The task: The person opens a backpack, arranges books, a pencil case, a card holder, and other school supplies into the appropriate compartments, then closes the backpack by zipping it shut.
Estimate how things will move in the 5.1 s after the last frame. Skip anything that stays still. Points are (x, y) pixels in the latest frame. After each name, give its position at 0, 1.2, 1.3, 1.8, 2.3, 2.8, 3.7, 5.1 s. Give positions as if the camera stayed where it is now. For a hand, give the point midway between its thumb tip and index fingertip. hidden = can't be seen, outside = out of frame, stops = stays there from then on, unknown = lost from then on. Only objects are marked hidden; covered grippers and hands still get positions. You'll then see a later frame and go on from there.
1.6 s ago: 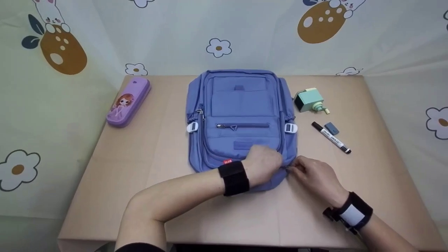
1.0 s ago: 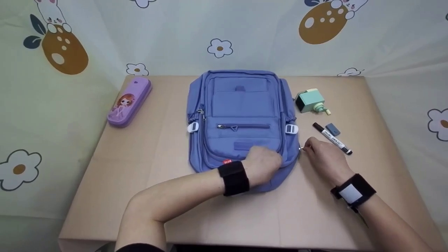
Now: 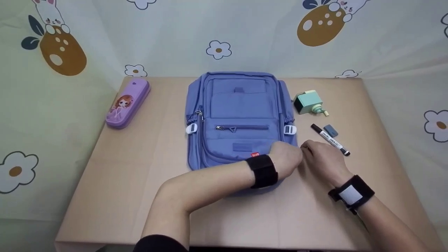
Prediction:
left hand: (289, 161) (286, 158) (286, 158) (285, 160) (282, 165) (241, 141) (195, 115) (196, 134)
right hand: (299, 150) (294, 127) (293, 126) (298, 125) (299, 121) (299, 118) (213, 113) unknown

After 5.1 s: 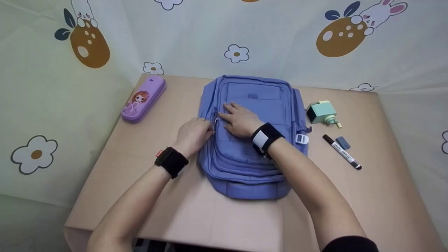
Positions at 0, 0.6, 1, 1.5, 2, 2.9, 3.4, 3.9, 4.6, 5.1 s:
left hand: (208, 134) (209, 134) (208, 135) (207, 135) (205, 148) (205, 155) (205, 155) (206, 164) (225, 174) (222, 174)

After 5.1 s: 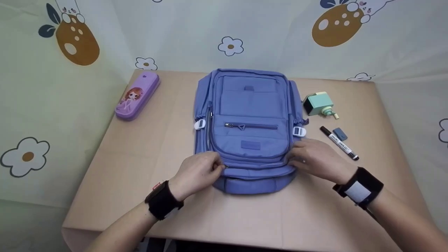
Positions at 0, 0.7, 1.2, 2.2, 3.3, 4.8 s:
left hand: (219, 170) (225, 170) (245, 173) (215, 166) (215, 163) (237, 169)
right hand: (285, 163) (280, 165) (280, 165) (280, 165) (234, 176) (278, 169)

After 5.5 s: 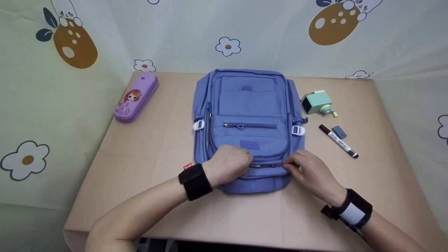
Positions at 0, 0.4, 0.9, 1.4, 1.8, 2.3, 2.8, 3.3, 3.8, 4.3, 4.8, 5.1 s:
left hand: (240, 165) (239, 166) (240, 166) (255, 169) (263, 167) (260, 166) (262, 166) (274, 163) (273, 163) (271, 164) (271, 165) (272, 160)
right hand: (282, 168) (296, 158) (291, 161) (292, 159) (293, 158) (295, 150) (296, 142) (298, 139) (299, 137) (297, 117) (294, 113) (292, 125)

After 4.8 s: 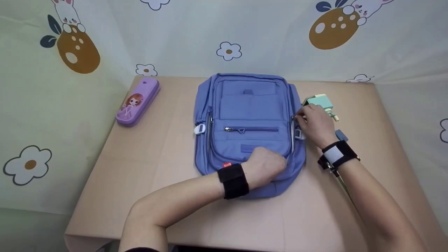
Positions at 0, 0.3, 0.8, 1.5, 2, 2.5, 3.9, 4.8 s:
mint green pencil sharpener: (319, 104) (319, 104) (319, 104) (319, 104) (319, 104) (318, 106) (311, 107) (268, 130)
left hand: (272, 169) (273, 164) (272, 157) (221, 121) (216, 107) (218, 102) stops
right hand: (295, 117) (293, 129) (279, 137) (287, 117) (293, 104) (323, 101) (309, 108) (263, 131)

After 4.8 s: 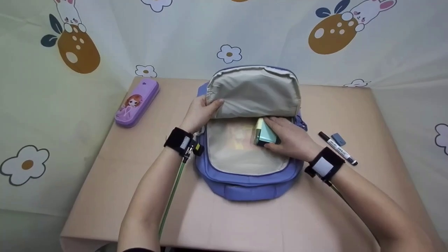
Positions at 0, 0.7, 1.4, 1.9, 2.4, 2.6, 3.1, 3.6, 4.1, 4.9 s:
purple pencil case: (137, 102) (137, 102) (137, 102) (137, 102) (137, 102) (137, 102) (137, 102) (138, 101) (144, 105) (184, 95)
left hand: (217, 105) (217, 103) (217, 103) (217, 103) (216, 104) (207, 101) (142, 105) (129, 114) (136, 121) (166, 114)
right hand: (262, 134) (266, 130) (284, 119) (287, 105) (284, 107) (283, 106) stops

